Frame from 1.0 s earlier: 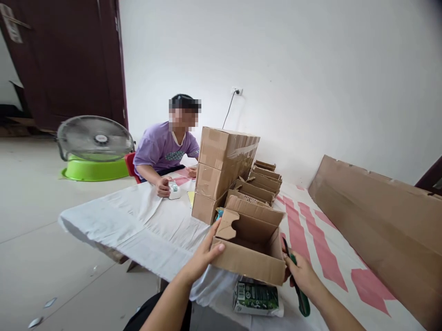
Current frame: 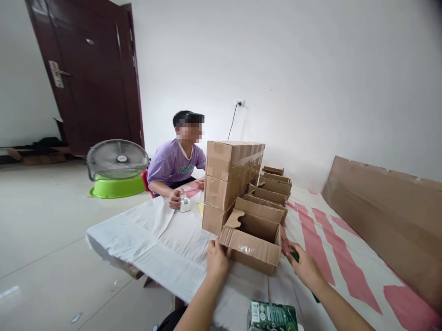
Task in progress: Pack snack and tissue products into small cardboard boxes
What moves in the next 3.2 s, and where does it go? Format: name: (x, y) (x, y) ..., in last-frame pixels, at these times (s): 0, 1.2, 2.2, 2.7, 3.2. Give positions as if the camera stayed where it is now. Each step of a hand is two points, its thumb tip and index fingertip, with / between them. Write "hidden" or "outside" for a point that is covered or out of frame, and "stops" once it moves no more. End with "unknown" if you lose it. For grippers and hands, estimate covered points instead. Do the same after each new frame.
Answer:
green utility knife: (300, 263) (325, 294) stops
green tissue pack: (274, 317) (279, 311) (277, 298) (251, 274) (254, 272)
left hand: (228, 248)/(224, 240) (261, 324)/(259, 294) (258, 315)/(263, 282) (238, 275)/(237, 259) (244, 282)/(241, 256)
right hand: (287, 250)/(287, 246) (295, 325)/(293, 297) (290, 320)/(290, 293) (264, 287)/(264, 269) (267, 285)/(269, 267)

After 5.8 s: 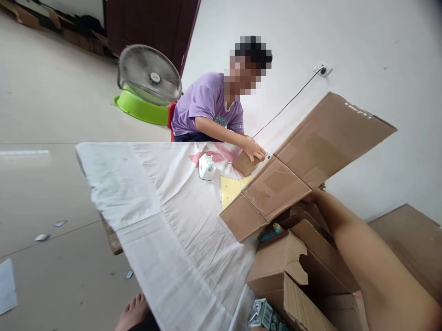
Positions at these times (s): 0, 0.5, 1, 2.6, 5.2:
green tissue pack: (266, 316) hidden hidden (295, 330) outside

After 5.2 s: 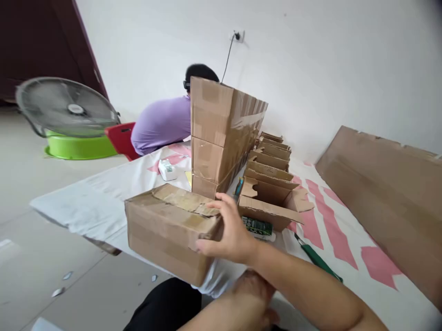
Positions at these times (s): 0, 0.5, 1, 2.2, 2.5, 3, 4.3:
green utility knife: (316, 258) (316, 258) (308, 246) (317, 256) (312, 250) (323, 253) (366, 290)
small taped cardboard box: (173, 230) (294, 272) (295, 271) (296, 276) (296, 277) (297, 276) (305, 286)
right hand: (195, 253)/(206, 209) (357, 324)/(329, 253) (331, 271)/(325, 256) (358, 276)/(342, 264) (344, 267)/(330, 254) (356, 267)/(339, 252) (396, 287)/(378, 279)

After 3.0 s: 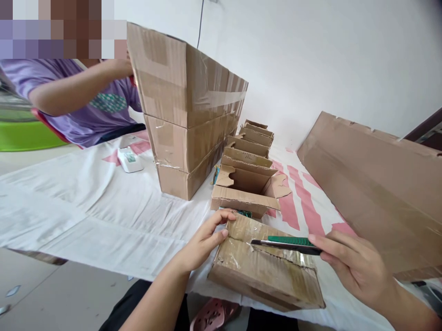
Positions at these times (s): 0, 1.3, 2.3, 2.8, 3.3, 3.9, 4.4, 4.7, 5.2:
green utility knife: (290, 244) (332, 268) (282, 246) (305, 247) (335, 261) (332, 279) hidden hidden hidden
small taped cardboard box: (268, 265) (275, 274) (275, 279) (282, 282) (284, 281) (281, 281) (277, 283) (268, 279) (274, 280)
left hand: (229, 229)/(235, 221) (235, 232)/(236, 225) (237, 233)/(247, 221) (238, 240)/(240, 231) (242, 246)/(247, 240) (243, 245)/(254, 224) (244, 246)/(251, 233) (243, 247)/(247, 235) (243, 244)/(243, 243)
right hand: (324, 250)/(309, 237) (357, 260)/(344, 254) (317, 260)/(304, 245) (326, 243)/(314, 235) (357, 254)/(343, 245) (324, 257)/(321, 253) (300, 272)/(288, 261) (287, 270)/(272, 265) (268, 247)/(259, 235)

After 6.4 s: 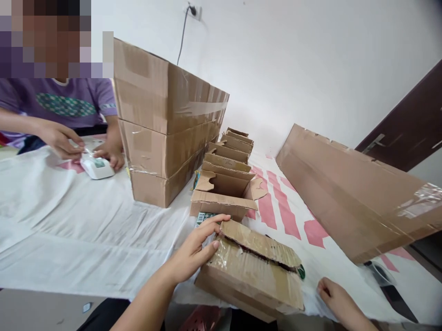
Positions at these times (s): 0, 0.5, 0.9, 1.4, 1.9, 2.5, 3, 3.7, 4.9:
small taped cardboard box: (252, 268) (254, 271) (250, 272) (250, 273) (253, 270) (235, 279) (231, 282) (234, 284) (234, 285)
left hand: (221, 240)/(223, 241) (222, 244)/(222, 242) (222, 245)/(222, 243) (222, 246)/(224, 242) (221, 245)/(217, 250) (223, 244)/(215, 261) (224, 251)/(215, 261) (224, 252)/(218, 261) (224, 251)/(220, 260)
right hand: (317, 284)/(321, 293) (316, 264)/(318, 271) (283, 267)/(281, 255) (280, 252)/(276, 259) (281, 240)/(277, 241) (248, 258)/(237, 259) (241, 254)/(238, 261) (244, 250)/(238, 254) (247, 252)/(238, 256)

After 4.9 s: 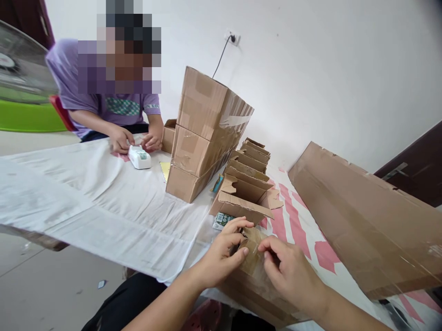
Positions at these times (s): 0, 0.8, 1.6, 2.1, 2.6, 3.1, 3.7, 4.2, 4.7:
small taped cardboard box: (257, 280) (275, 275) (286, 279) (278, 278) (279, 271) (276, 271) (252, 251) (234, 245) (232, 245)
yellow snack box: hidden hidden (272, 264) (272, 264) (272, 264) (270, 265) (327, 242) (305, 271) (297, 275)
left hand: (249, 248)/(244, 256) (249, 248)/(245, 258) (252, 268)/(248, 283) (257, 283)/(265, 253) (255, 299)/(260, 235) (247, 304)/(253, 226) (223, 274)/(223, 207) (209, 262)/(203, 206) (195, 272)/(203, 228)
right hand: (269, 253)/(261, 255) (320, 260)/(320, 263) (328, 329)/(318, 324) outside/(319, 329) (334, 291)/(331, 290) (287, 289)/(279, 255) (348, 268)/(342, 248) (318, 287)/(319, 272) (305, 293)/(302, 278)

